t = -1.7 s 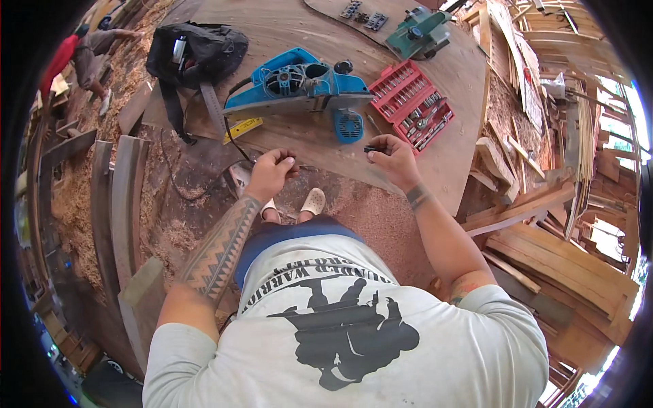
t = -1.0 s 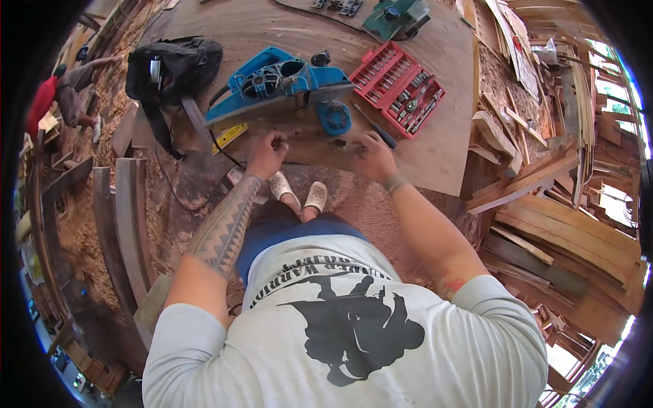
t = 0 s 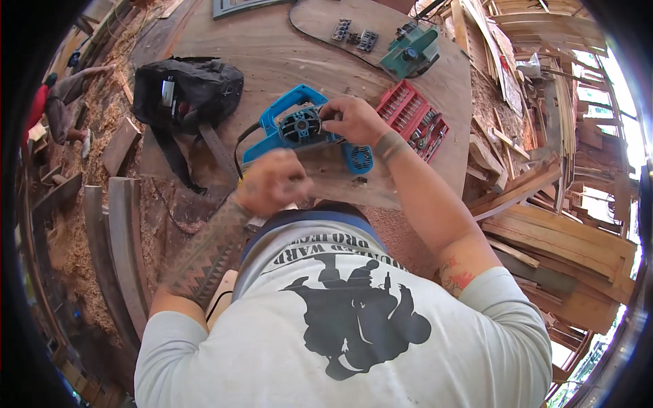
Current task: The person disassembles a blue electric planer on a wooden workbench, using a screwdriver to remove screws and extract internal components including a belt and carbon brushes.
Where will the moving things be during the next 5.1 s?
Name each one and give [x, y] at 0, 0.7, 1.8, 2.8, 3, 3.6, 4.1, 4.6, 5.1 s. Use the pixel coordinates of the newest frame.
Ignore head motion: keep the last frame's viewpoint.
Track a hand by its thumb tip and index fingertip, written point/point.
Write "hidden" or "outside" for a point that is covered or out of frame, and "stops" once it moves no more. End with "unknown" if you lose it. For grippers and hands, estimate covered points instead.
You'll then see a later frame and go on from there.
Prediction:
blue electric planer: [301, 126] [301, 125] [305, 121] [308, 120] [310, 119] stops
left hand: [305, 187]/[298, 183] [268, 119]/[269, 117] [301, 146]/[305, 119] [306, 146]/[298, 110] stops

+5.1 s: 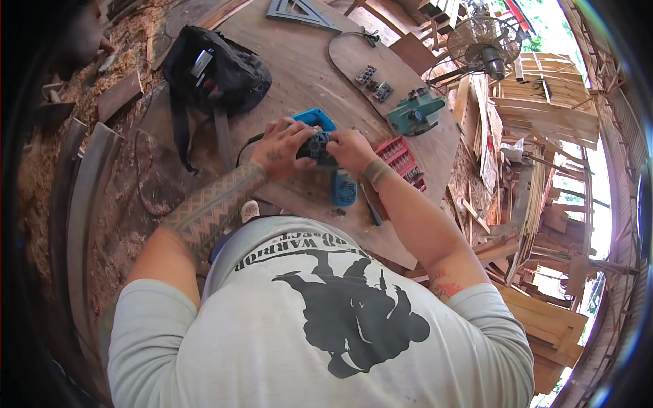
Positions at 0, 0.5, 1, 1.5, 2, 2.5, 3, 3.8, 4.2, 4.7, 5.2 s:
left hand: [308, 164]/[315, 132] [308, 163]/[315, 132] [308, 163]/[315, 132] [308, 163]/[315, 132] [309, 161]/[314, 130] [308, 163]/[313, 131] [309, 163]/[313, 132] [308, 163]/[312, 133] [306, 165]/[307, 132] [303, 166]/[306, 132] [285, 157]/[287, 132]

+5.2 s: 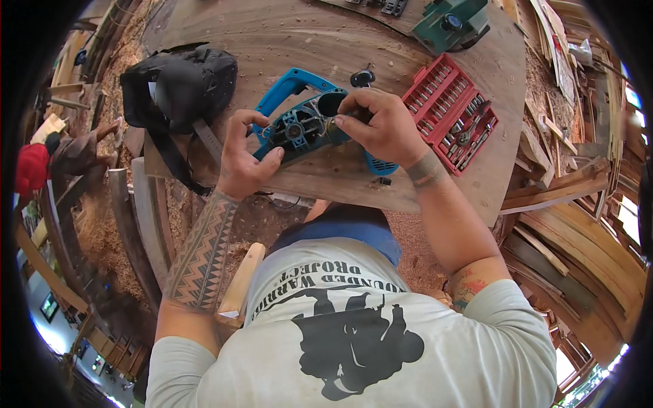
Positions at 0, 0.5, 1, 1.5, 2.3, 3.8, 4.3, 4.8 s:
blue electric planer: [304, 120] [301, 124] [299, 127] [302, 125] [301, 137] [300, 143] [300, 151] [295, 146]
left hand: [275, 151]/[263, 120] [267, 153]/[264, 143] [254, 138]/[254, 132] [273, 124]/[273, 114] [283, 127]/[309, 120] [302, 124]/[305, 120] [309, 126]/[311, 121] [307, 115]/[311, 110]
right hand: [341, 120]/[345, 112] [340, 116]/[345, 110] [337, 114]/[344, 110] [339, 128]/[327, 115] [343, 111]/[330, 97] [337, 81]/[341, 83] [333, 94]/[342, 88] [331, 95]/[340, 85]

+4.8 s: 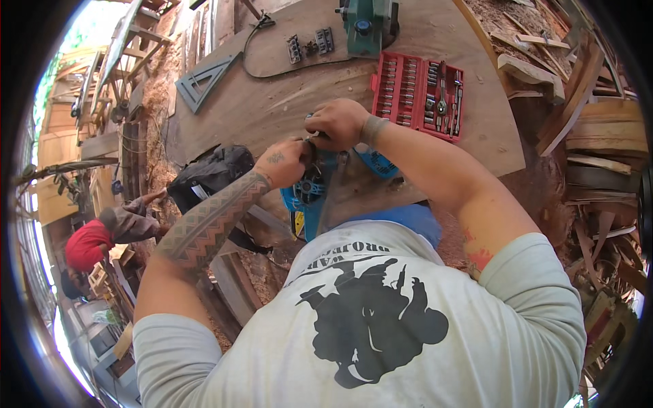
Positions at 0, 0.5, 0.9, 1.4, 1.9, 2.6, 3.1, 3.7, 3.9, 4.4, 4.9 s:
blue electric planer: [311, 189] [314, 186] [322, 186] [315, 189] [317, 184] [315, 185] [312, 187] [311, 163] [313, 161] [311, 164] [321, 166]
left hand: [307, 163]/[309, 158] [311, 167]/[311, 164] [315, 171]/[314, 162] [317, 170]/[314, 161] [316, 171]/[314, 160] [308, 172]/[306, 168] [310, 174]/[307, 169] [298, 175]/[287, 166] [293, 161]/[284, 154] [289, 166]/[282, 166] [285, 183]/[265, 186]
right hand: [315, 140]/[317, 130] [316, 141]/[317, 129] [317, 142]/[319, 130] [312, 149]/[314, 134] [312, 149]/[314, 134] [314, 149]/[317, 135] [310, 147]/[316, 133] [327, 134]/[338, 130] [331, 133]/[343, 129] [342, 127]/[348, 125] [338, 45]/[315, 42]

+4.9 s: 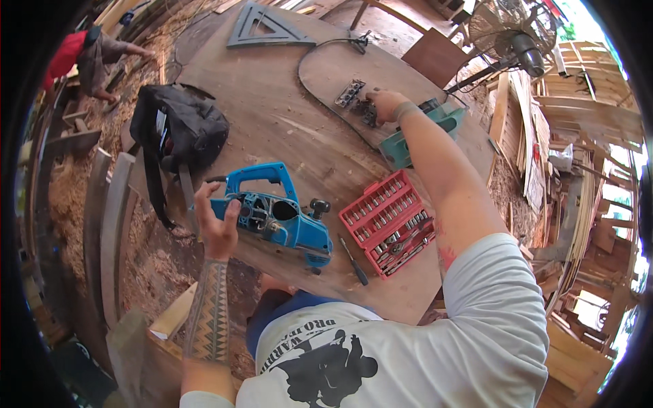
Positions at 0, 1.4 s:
silver folding multi-tool: [369, 110] [326, 176]
left hand: [235, 201]/[216, 185] [246, 207]/[231, 184]
right hand: [381, 123]/[370, 101] [325, 165]/[316, 171]

